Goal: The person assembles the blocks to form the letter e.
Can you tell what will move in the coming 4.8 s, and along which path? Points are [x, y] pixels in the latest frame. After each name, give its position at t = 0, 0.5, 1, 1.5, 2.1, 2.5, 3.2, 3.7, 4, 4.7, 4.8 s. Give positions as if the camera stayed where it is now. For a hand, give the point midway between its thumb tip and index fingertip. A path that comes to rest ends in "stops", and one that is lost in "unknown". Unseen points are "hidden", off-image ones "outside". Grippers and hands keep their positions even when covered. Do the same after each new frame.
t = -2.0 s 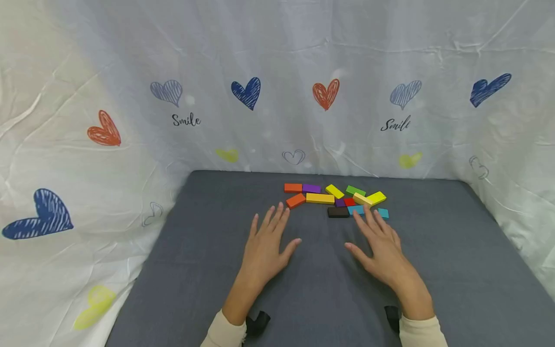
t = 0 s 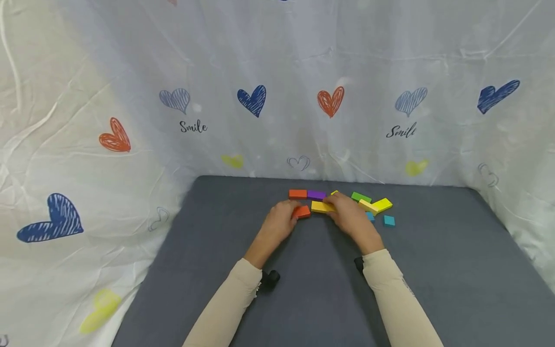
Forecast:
orange block: [303, 212] [303, 240] [310, 254] [313, 252] stops
long golden-yellow block: [323, 207] [335, 238] [342, 256] [340, 254] stops
left hand: [297, 212] [300, 240] [307, 254] [309, 252] [311, 252] [311, 252] [313, 252] [327, 261] [333, 266] stops
right hand: [324, 209] [336, 239] [343, 259] [340, 258] [338, 257] [337, 256] [336, 256] [337, 256] [337, 255] [345, 239] [352, 230]

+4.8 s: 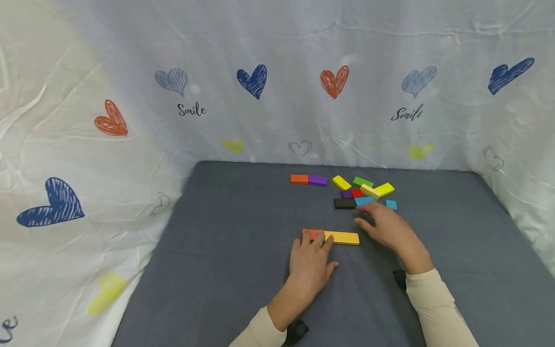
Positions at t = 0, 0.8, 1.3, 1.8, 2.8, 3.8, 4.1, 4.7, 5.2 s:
light blue rectangular block: [364, 200] [364, 203] [360, 219] [355, 222] stops
black block: [344, 203] [344, 203] [344, 203] [344, 203] [344, 203] [344, 203] [344, 203] [341, 198] [347, 192]
right hand: [354, 216] [364, 204] [360, 222] [355, 223] [353, 223] [353, 208] [348, 205] [345, 198] [348, 194]

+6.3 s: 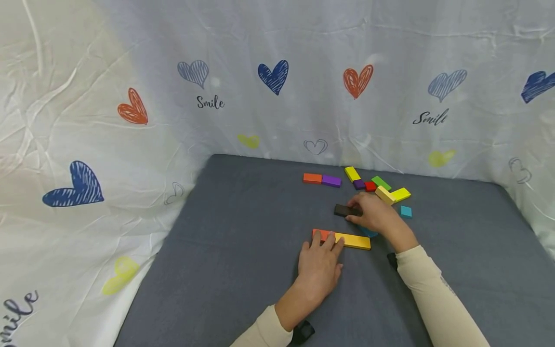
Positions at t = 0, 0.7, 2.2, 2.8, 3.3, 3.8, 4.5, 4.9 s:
bright yellow block: [401, 195] [401, 195] [401, 195] [400, 196] [409, 195] [395, 182] [347, 193] [337, 198]
right hand: [346, 214] [348, 217] [395, 191] [399, 196] [410, 198] [397, 187] [350, 196] [339, 201]

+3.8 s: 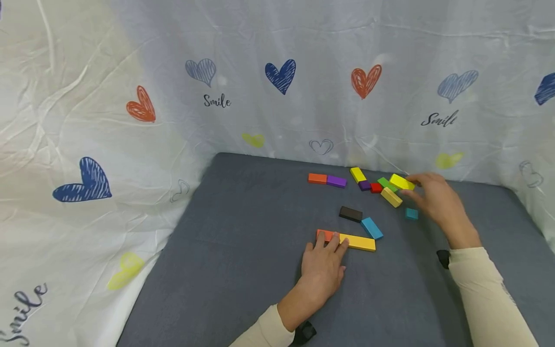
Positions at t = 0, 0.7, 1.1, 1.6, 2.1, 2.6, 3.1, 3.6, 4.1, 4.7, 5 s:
bright yellow block: [401, 183] [353, 193] [342, 199] [331, 206] [327, 210] stops
right hand: [404, 188] [356, 197] [345, 202] [333, 208] [329, 212] [329, 213] [331, 213] [331, 212] [331, 212] [356, 219] [370, 244]

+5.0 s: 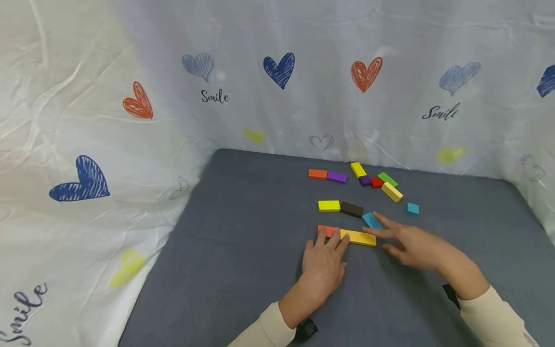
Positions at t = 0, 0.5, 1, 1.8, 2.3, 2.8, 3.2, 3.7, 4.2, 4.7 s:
purple rectangular block: [337, 177] [337, 177] [337, 177] [337, 177] [341, 178] [328, 178] [303, 199] [305, 212] [311, 210] [312, 210]
left hand: [346, 251] [348, 249] [340, 192] [341, 174] [341, 177] [330, 178] [305, 198] [306, 211] [305, 224] [306, 223]
right hand: [371, 239] [371, 250] stops

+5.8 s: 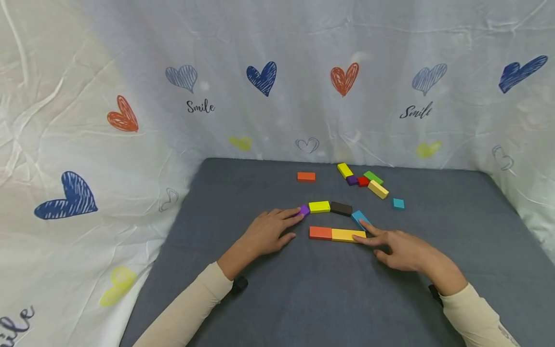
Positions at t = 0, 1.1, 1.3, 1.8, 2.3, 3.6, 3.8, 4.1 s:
orange block: [306, 176] [306, 176] [306, 176] [306, 176] hidden [282, 240] [285, 239] [288, 236]
left hand: [297, 226] [299, 222] [301, 205] [303, 173] [307, 181] [285, 240] [288, 250] [289, 258]

